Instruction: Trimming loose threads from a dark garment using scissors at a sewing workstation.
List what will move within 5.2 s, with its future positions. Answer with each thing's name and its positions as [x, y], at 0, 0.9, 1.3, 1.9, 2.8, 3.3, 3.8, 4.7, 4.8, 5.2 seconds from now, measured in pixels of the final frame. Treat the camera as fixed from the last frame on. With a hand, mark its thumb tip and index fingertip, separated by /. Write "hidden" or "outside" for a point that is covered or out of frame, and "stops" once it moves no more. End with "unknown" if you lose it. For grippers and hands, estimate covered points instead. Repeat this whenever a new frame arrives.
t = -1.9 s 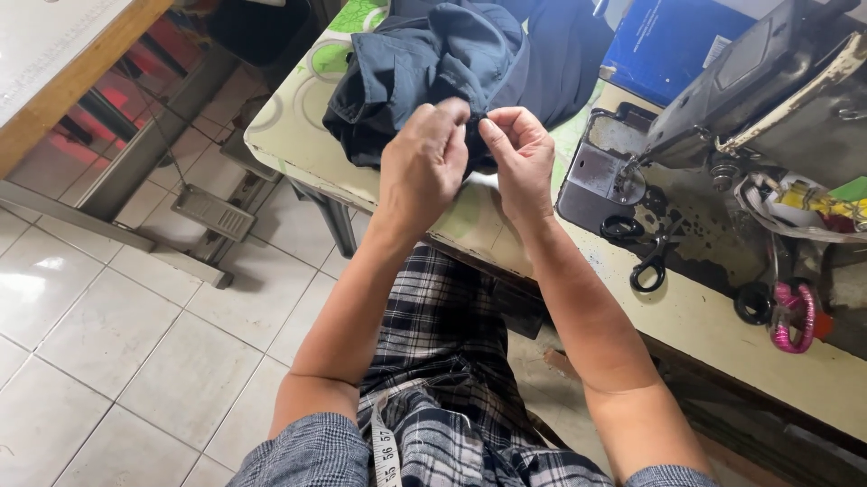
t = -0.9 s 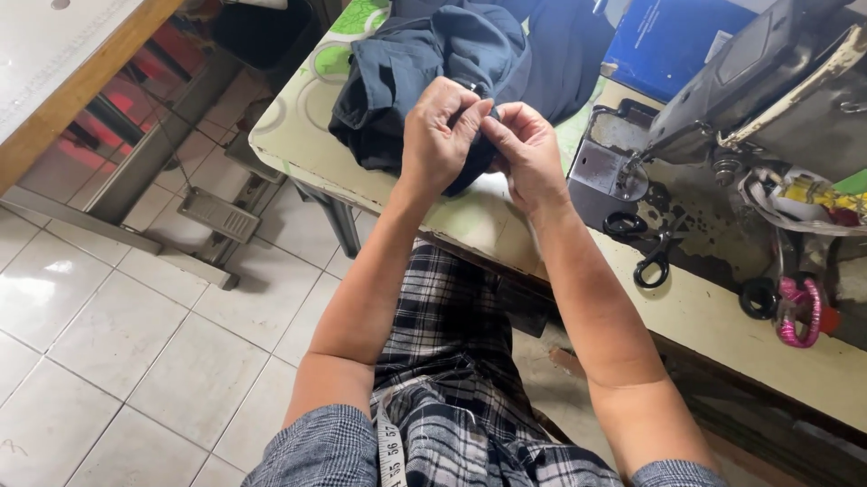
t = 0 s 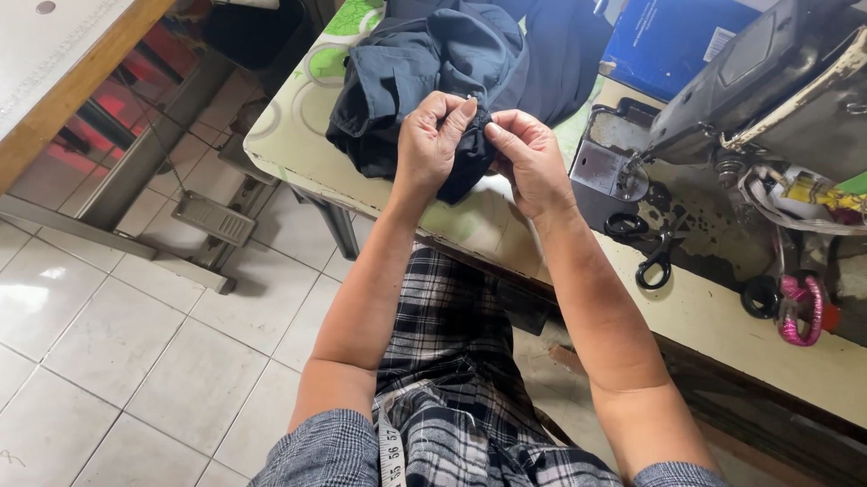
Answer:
left hand: [474, 103]/[475, 119] [473, 102]/[473, 118] [471, 106]/[469, 124] [469, 86]/[468, 80] [475, 115]/[478, 111] [474, 119]/[480, 114] [476, 126]/[482, 119] [457, 113]/[471, 105] [468, 116]/[470, 108] [479, 101]/[475, 118]

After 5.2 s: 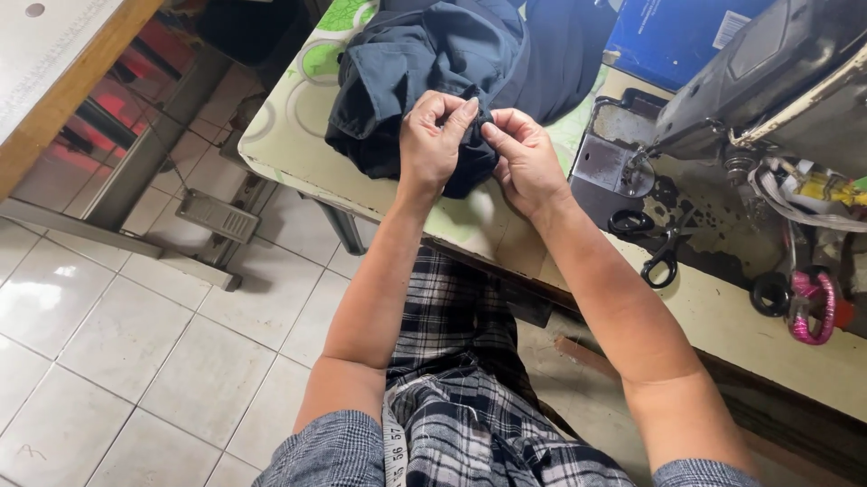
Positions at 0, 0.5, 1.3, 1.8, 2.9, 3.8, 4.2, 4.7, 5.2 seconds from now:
dark blue garment: [442, 76] [442, 76] [440, 77] [443, 78] [444, 78] [453, 75] [470, 48] [476, 32] [470, 23]
left hand: [476, 102]/[473, 118] [479, 102]/[478, 115] [445, 121]/[458, 88] [464, 120]/[460, 108] [470, 121]/[473, 114] [489, 116]/[496, 111] [532, 91]/[535, 85] [537, 77]/[543, 75] [526, 64]/[532, 61]
right hand: [481, 125]/[482, 122] [481, 126]/[483, 121] [475, 128]/[481, 125] [476, 127]/[480, 121] [479, 129]/[482, 124] [500, 120]/[503, 115] [534, 98]/[539, 94] [545, 90]/[549, 87] [538, 83]/[544, 79]

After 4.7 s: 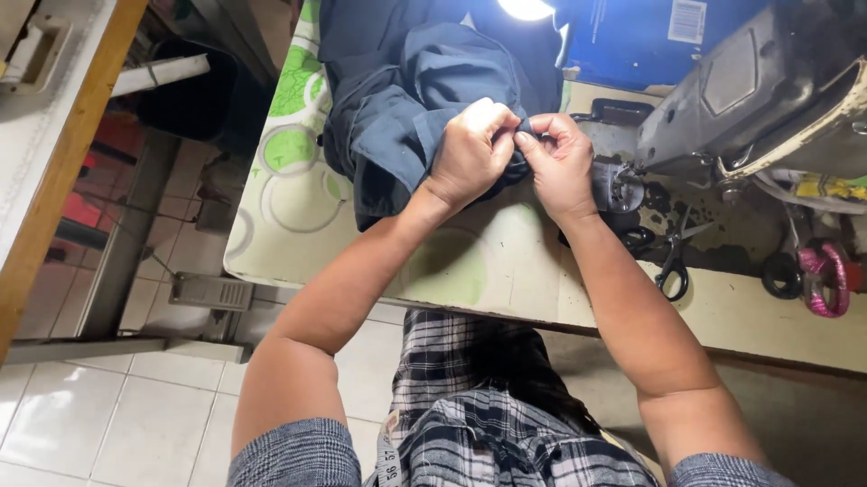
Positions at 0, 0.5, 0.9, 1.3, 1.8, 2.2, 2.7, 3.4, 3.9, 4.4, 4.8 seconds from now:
dark blue garment: [436, 95] [429, 93] [426, 96] [428, 97] [426, 96] [426, 97] [422, 99] [421, 98] [417, 98] [425, 97] [428, 98]
left hand: [510, 128]/[516, 126] [497, 124]/[504, 121] [497, 126]/[506, 124] [502, 126]/[508, 120] [503, 131]/[509, 124] [503, 131]/[511, 131] [489, 96]/[494, 93] [493, 87]/[500, 82] [483, 87]/[486, 83] [496, 121]/[506, 115] [500, 130]/[509, 123]
right hand: [519, 133]/[522, 129] [512, 134]/[517, 129] [513, 134]/[517, 129] [518, 133]/[520, 128] [513, 134]/[521, 133] [515, 136]/[522, 134] [508, 142]/[515, 133] [493, 157]/[494, 158] [494, 147]/[494, 145] [520, 131]/[519, 130] [521, 137]/[518, 132]

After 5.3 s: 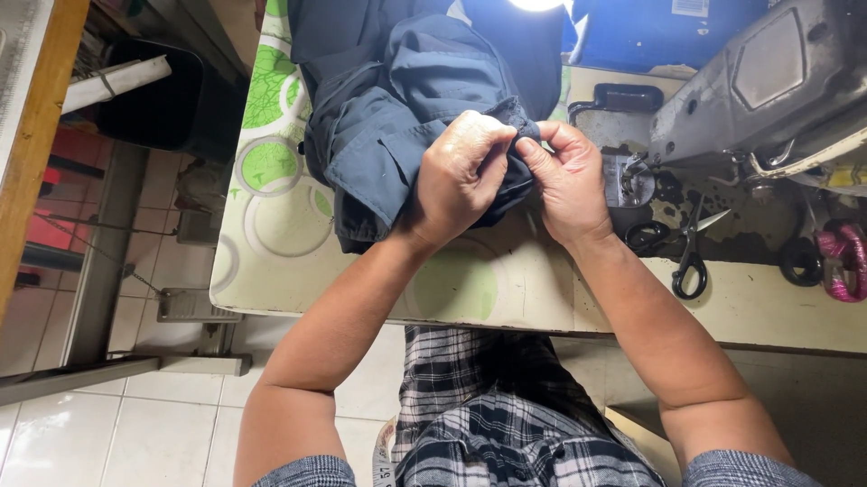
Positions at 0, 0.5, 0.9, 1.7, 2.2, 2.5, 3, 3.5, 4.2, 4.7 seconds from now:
dark blue garment: [423, 103] [423, 103] [423, 104] [423, 106] [416, 107] [413, 108] [400, 110] [416, 106] [399, 107] [428, 104]
left hand: [508, 141]/[521, 132] [511, 145]/[524, 132] [512, 148]/[524, 137] [510, 149]/[521, 141] [495, 110]/[499, 105] [496, 113]/[505, 99] [472, 84]/[480, 79] [498, 114]/[514, 93] [469, 94]/[471, 89] [502, 137]/[510, 129]
right hand: [523, 139]/[520, 133] [522, 140]/[520, 133] [523, 140]/[521, 135] [523, 139]/[522, 136] [512, 148]/[516, 143] [487, 168]/[493, 165] [502, 169]/[491, 169] [502, 156]/[509, 152] [498, 166]/[501, 163] [520, 138]/[520, 136]

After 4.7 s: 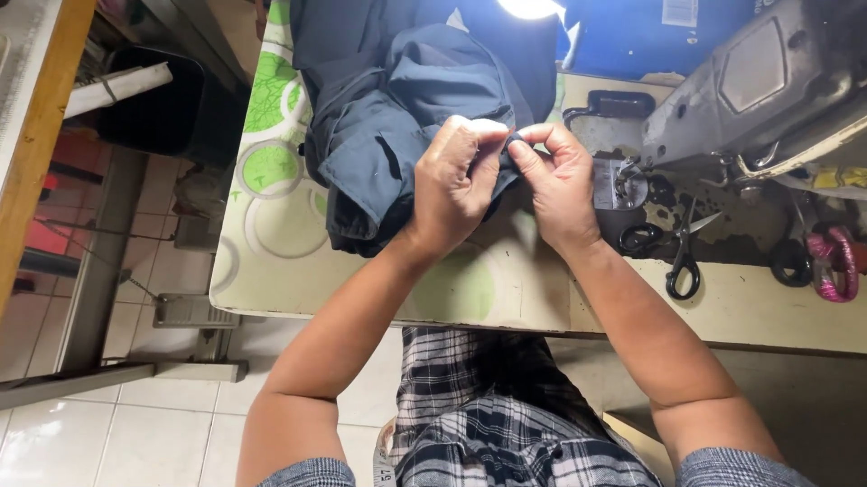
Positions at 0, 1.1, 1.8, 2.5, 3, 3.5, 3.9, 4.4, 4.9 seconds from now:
dark blue garment: [427, 108] [428, 110] [414, 111] [410, 100] [427, 108] [430, 110] [426, 110] [417, 108] [411, 111]
left hand: [499, 139]/[507, 132] [507, 152]/[516, 141] [483, 121]/[492, 106] [471, 118]/[483, 104] [500, 151]/[509, 140] [507, 157]/[516, 145] [503, 159]/[516, 150] [480, 128]/[486, 118] [471, 141]/[481, 107]
right hand: [517, 142]/[517, 140] [515, 148]/[517, 142] [490, 167]/[498, 167] [517, 148]/[518, 146] [515, 150]/[514, 144] [515, 151]/[512, 145] [515, 151]/[515, 143] [496, 166]/[496, 162] [485, 180]/[489, 178]

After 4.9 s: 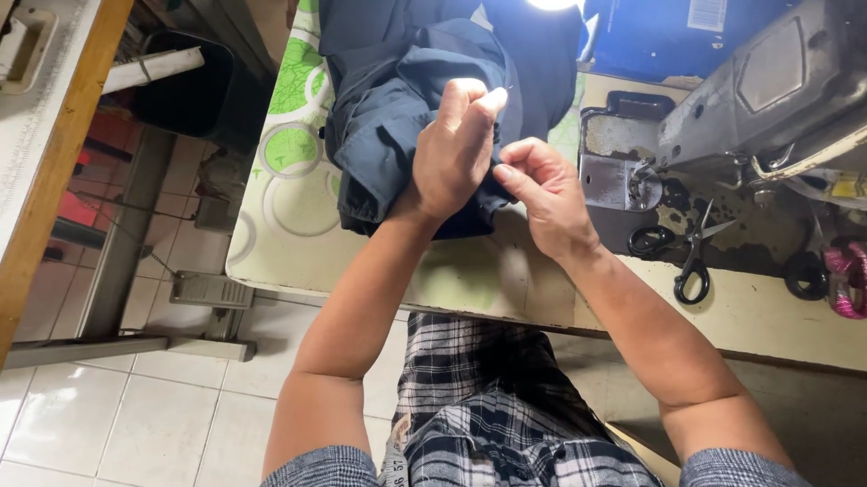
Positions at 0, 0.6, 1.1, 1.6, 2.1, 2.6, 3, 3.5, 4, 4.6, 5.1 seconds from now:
dark blue garment: [431, 97] [446, 101] [443, 103] [445, 104] [445, 104] [442, 106] [443, 106] [442, 102] [394, 120] [371, 126] [384, 122]
left hand: [488, 131]/[500, 97] [505, 159]/[518, 141] [504, 158]/[509, 149] [506, 164]/[515, 151] [506, 162]/[515, 150] [505, 165]/[513, 154] [504, 169]/[516, 159] [465, 127]/[473, 119] [449, 89]/[449, 92] [412, 63]/[422, 61] [451, 71]/[460, 70]
right hand: [499, 169]/[503, 168] [519, 148]/[516, 148] [517, 152]/[513, 148] [519, 152]/[515, 148] [524, 153]/[520, 149] [521, 155]/[515, 152] [525, 153]/[520, 152] [507, 157]/[506, 157] [458, 185]/[473, 178] [438, 163]/[459, 181] [456, 159]/[461, 154]

